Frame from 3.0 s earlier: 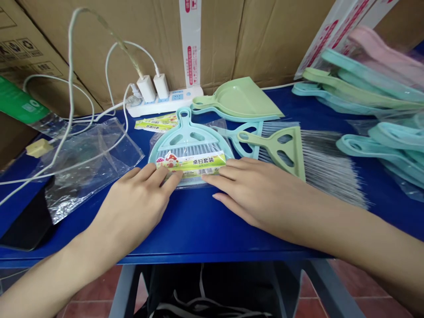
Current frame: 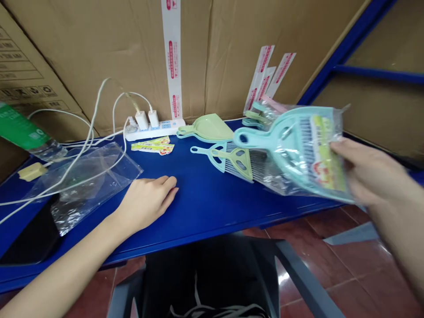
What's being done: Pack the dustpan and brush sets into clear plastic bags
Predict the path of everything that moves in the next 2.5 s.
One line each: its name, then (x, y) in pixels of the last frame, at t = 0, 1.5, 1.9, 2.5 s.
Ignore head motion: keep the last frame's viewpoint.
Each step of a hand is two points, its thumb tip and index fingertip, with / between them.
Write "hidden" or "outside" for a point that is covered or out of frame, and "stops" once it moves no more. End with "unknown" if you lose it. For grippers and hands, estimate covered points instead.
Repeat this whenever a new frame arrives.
left hand: (172, 187)/(165, 195) (169, 188)/(164, 195) (169, 189)/(164, 196) (175, 183)/(172, 188)

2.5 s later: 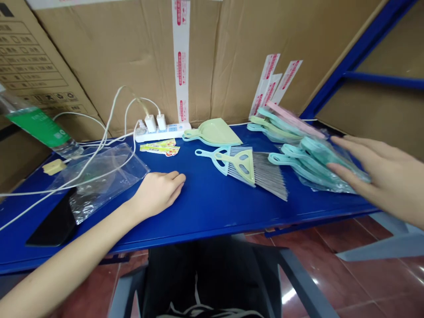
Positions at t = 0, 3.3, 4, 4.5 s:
left hand: (179, 182)/(176, 187) (59, 221)/(57, 218) (67, 233)/(44, 225) (63, 213)/(73, 207)

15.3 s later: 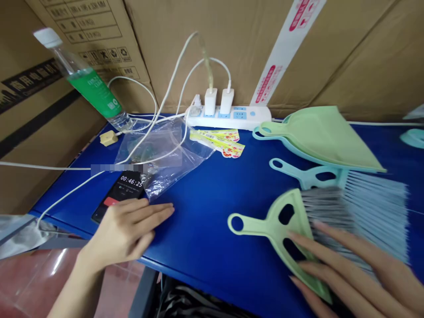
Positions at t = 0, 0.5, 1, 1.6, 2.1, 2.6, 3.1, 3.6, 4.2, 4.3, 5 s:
green brush with grey bristles: hidden (289, 233) (274, 236) (255, 233) (245, 239) (224, 286) (219, 241) (297, 247) (275, 238) (273, 237) (268, 233)
green dustpan: (321, 135) (321, 135) (321, 135) (321, 135) (316, 127) (313, 183) (304, 224) (295, 276) (275, 251) (273, 250) (270, 246)
left hand: (150, 220)/(175, 214) (191, 227)/(198, 207) (209, 224)/(207, 212) (208, 219)/(207, 217) (201, 222)/(211, 212) (177, 245)/(188, 237) (174, 222)/(176, 205) (234, 215)/(239, 215) (223, 231)/(227, 217) (216, 229)/(225, 217) (214, 225)/(222, 219)

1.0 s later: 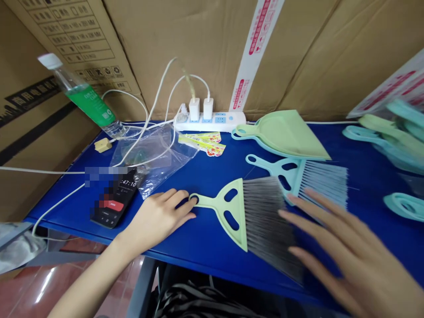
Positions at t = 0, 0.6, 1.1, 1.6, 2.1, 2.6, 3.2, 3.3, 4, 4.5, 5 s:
green brush with grey bristles: (244, 215) (231, 214) (221, 218) (201, 248) (195, 214) (255, 216) (243, 215) (242, 214) (238, 212) (238, 213) (233, 214)
green dustpan: (286, 133) (286, 133) (279, 129) (271, 170) (265, 202) (256, 239) (245, 226) (244, 226) (241, 223) (242, 224) (237, 223)
left hand: (194, 211)/(193, 202) (193, 208)/(193, 207) (187, 209)/(195, 201) (165, 224)/(175, 219) (161, 203)/(163, 193) (211, 199)/(215, 198) (202, 212)/(207, 203) (197, 211)/(205, 203) (196, 208)/(204, 206) (195, 209)/(203, 206) (194, 206)/(198, 204)
right hand: (292, 243)/(271, 213) (288, 158)/(284, 156) (283, 146)/(279, 153) (280, 202)/(262, 212) (229, 243)/(236, 250) unknown

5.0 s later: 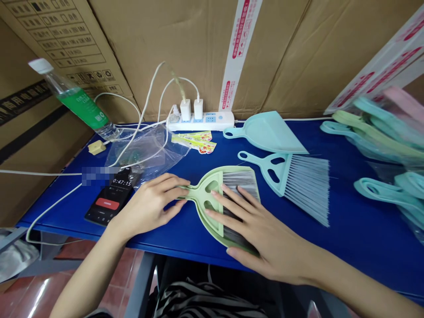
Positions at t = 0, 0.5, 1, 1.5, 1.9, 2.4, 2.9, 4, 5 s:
green brush with grey bristles: (223, 204) (220, 207) (220, 207) (220, 207) (220, 207) (220, 207) (220, 207) (221, 204) (226, 196)
green dustpan: (227, 213) (227, 217) (227, 217) (227, 217) (227, 217) (227, 217) (227, 217) (226, 212) (236, 206)
yellow-green paper label: (195, 143) (195, 143) (195, 143) (194, 143) (196, 140) (213, 129) (259, 206) (245, 210) (253, 201)
clear plastic bag: (154, 155) (154, 155) (154, 155) (138, 150) stops
left hand: (186, 199)/(190, 198) (167, 186)/(170, 177) (154, 178)/(159, 166) (159, 171)/(162, 163) (155, 163)/(151, 165) (167, 162)/(165, 165) (178, 167)/(179, 168) (196, 192)/(199, 184) (203, 204)/(211, 165)
right hand: (224, 247)/(203, 213) (217, 201)/(206, 176) (198, 166)/(194, 156) (201, 155)/(202, 151) (200, 150)/(199, 141) (218, 140)/(203, 121) (270, 224)/(245, 204) (240, 237)/(226, 200) (258, 194)/(244, 162)

